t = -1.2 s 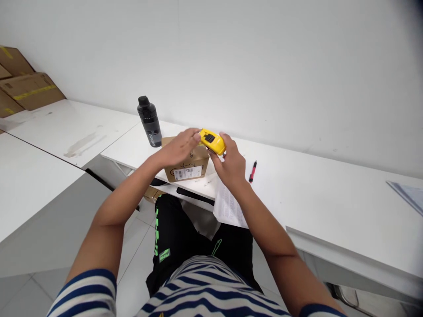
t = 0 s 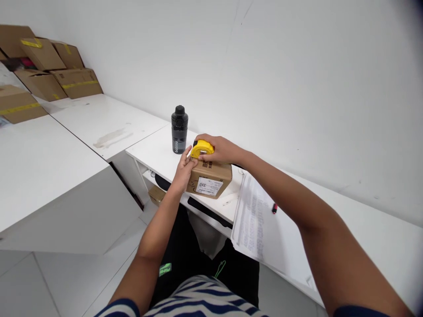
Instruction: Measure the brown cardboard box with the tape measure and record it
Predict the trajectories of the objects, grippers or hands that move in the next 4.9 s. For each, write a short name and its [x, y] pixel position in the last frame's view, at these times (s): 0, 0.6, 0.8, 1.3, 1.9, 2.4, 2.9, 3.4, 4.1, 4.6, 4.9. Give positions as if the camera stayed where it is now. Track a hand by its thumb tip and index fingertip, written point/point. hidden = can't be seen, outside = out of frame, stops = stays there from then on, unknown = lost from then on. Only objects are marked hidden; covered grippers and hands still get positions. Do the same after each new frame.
yellow tape measure: [202, 150] [244, 159] [252, 163] [225, 147] [209, 154] [255, 169] [256, 167] [233, 156] [257, 168] [275, 192] [265, 184]
small brown cardboard box with label: [210, 175] [210, 171] [210, 170] [211, 173] [214, 180] [212, 173] [213, 172] [216, 176] [216, 159] stops
red and black pen: [275, 208] [275, 208] [275, 208] [275, 208] [275, 208] [275, 208] [275, 208] [275, 208] [275, 208] [275, 208] [270, 190]
left hand: [198, 160]/[192, 146] [195, 160]/[196, 151] [195, 159]/[195, 151] [197, 158]/[191, 150] [198, 161]/[199, 150] [198, 161]/[201, 150] [198, 159]/[200, 149] [200, 160]/[202, 149] [221, 192]/[219, 178] [287, 183]/[274, 186] [274, 172]/[266, 177]
right hand: [201, 158]/[194, 143] [242, 168]/[235, 155] [249, 171]/[243, 158] [222, 156]/[215, 139] [209, 162]/[200, 147] [254, 178]/[247, 164] [254, 175]/[246, 160] [230, 165]/[226, 150] [249, 174]/[259, 153] [301, 199]/[296, 185] [285, 191]/[277, 186]

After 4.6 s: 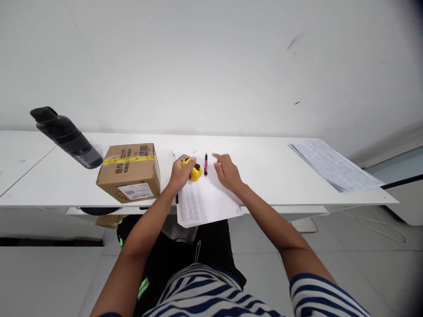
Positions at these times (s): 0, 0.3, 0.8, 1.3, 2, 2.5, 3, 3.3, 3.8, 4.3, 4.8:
yellow tape measure: [193, 170] [190, 164] [187, 163] [188, 164] [189, 164] [189, 164] [189, 165] [189, 165] [190, 159] [206, 171] [183, 168]
red and black pen: [206, 164] [200, 165] [214, 165] [213, 166] [215, 165] [215, 163] [215, 162] [215, 162] [195, 176] stops
left hand: [197, 159]/[192, 165] [192, 151]/[189, 158] [189, 151]/[185, 159] [190, 151]/[184, 161] [190, 151]/[185, 160] [190, 151]/[186, 160] [189, 152]/[185, 160] [192, 153]/[186, 159] [203, 162]/[190, 157] [210, 172]/[200, 167] [187, 172]/[181, 162]
right hand: [213, 165]/[209, 154] [208, 161]/[202, 159] [199, 162]/[204, 173] [199, 167]/[204, 175] [199, 165]/[210, 173] [201, 165]/[209, 173] [202, 164]/[211, 172] [201, 165]/[207, 173] [208, 157]/[202, 154] [207, 173]/[202, 169] [225, 180]/[227, 172]

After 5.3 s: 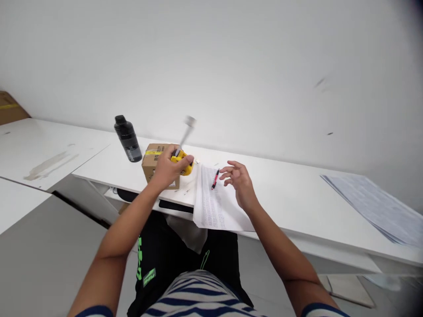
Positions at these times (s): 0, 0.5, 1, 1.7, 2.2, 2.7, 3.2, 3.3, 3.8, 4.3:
yellow tape measure: [183, 163] [187, 180] [184, 186] [192, 155] [190, 150] [191, 151] [192, 152] [193, 152] [177, 176] [154, 173]
left hand: [196, 155]/[183, 156] [167, 161]/[192, 163] [158, 183]/[163, 181] [145, 143]/[136, 150] [155, 152]/[148, 158] [157, 151]/[148, 159] [155, 154]/[147, 158] [154, 153]/[145, 157] [166, 134]/[163, 139] [173, 143]/[171, 149]
right hand: [231, 172]/[227, 163] [175, 193]/[181, 166] [181, 202]/[176, 175] [186, 165]/[186, 153] [187, 154]/[186, 144] [188, 157]/[187, 145] [189, 159]/[188, 148] [190, 158]/[189, 148] [168, 181]/[168, 162] [146, 179]/[153, 161]

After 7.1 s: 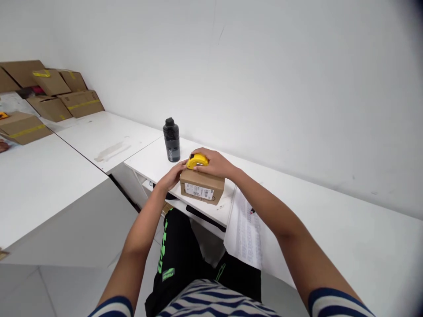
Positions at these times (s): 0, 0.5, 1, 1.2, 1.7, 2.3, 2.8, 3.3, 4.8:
yellow tape measure: [198, 161] [191, 160] [219, 166] [232, 167] [243, 171] [242, 171] [240, 169] [238, 167] [203, 159]
small brown cardboard box with label: [202, 184] [203, 184] [204, 181] [204, 177] [206, 176] [207, 176] [206, 176] [206, 176] [206, 182]
right hand: [196, 168]/[192, 155] [190, 166]/[185, 151] [217, 174]/[216, 160] [233, 177]/[234, 162] [243, 180]/[244, 165] [241, 180]/[243, 165] [238, 178]/[241, 164] [236, 177]/[239, 160] [198, 165]/[196, 153]

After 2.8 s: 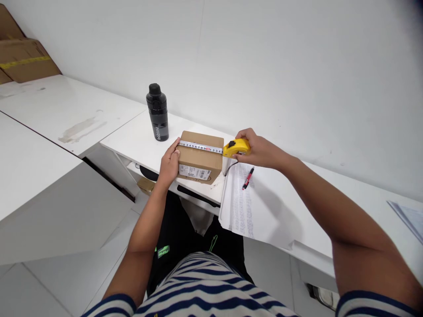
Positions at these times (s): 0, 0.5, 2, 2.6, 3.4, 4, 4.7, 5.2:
yellow tape measure: [237, 147] [235, 145] [196, 138] [210, 146] [275, 160] [250, 155] [247, 161] [248, 162]
small brown cardboard box with label: [200, 157] [200, 157] [200, 163] [199, 162] [210, 132] [205, 126] stops
red and black pen: [248, 179] [248, 179] [248, 179] [248, 179] [248, 179] [248, 179] [281, 182] [275, 183]
left hand: [177, 151]/[179, 138] [178, 151]/[179, 139] [178, 150]/[178, 138] [212, 165]/[194, 136] [217, 150]/[206, 132] [256, 146]/[249, 151] [257, 157]/[248, 158] [259, 157]/[250, 158]
right hand: [235, 157]/[238, 141] [233, 156]/[237, 138] [192, 145]/[188, 131] [209, 150]/[213, 131] [278, 158]/[284, 152] [263, 163]/[260, 149] [266, 172]/[259, 179] [257, 176]/[259, 186]

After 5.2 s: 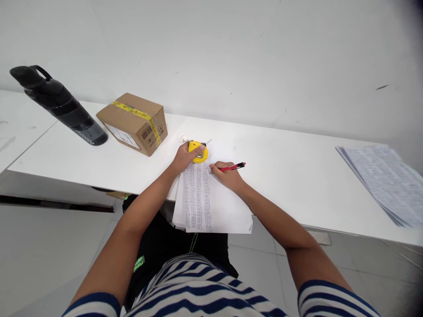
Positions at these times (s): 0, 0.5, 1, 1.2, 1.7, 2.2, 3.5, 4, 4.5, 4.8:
yellow tape measure: [198, 152] [198, 152] [198, 152] [199, 152] [199, 152] [199, 153] [199, 152] [200, 152] [210, 164] [211, 167]
red and black pen: [229, 168] [230, 168] [231, 168] [231, 167] [231, 167] [232, 166] [233, 166] [237, 170] [233, 159] [231, 158]
left hand: [205, 145]/[200, 147] [204, 146]/[199, 147] [204, 146]/[200, 147] [205, 146]/[200, 147] [205, 146]/[200, 147] [205, 146]/[201, 147] [205, 146]/[201, 148] [208, 152]/[201, 148] [215, 178]/[211, 158] [217, 180]/[210, 162]
right hand: [209, 166]/[214, 175] [210, 166]/[216, 176] [209, 166]/[218, 176] [210, 166]/[218, 176] [210, 165]/[220, 176] [211, 165]/[221, 176] [214, 164]/[219, 174] [220, 159]/[218, 164] [220, 163]/[207, 155] [218, 168]/[206, 158]

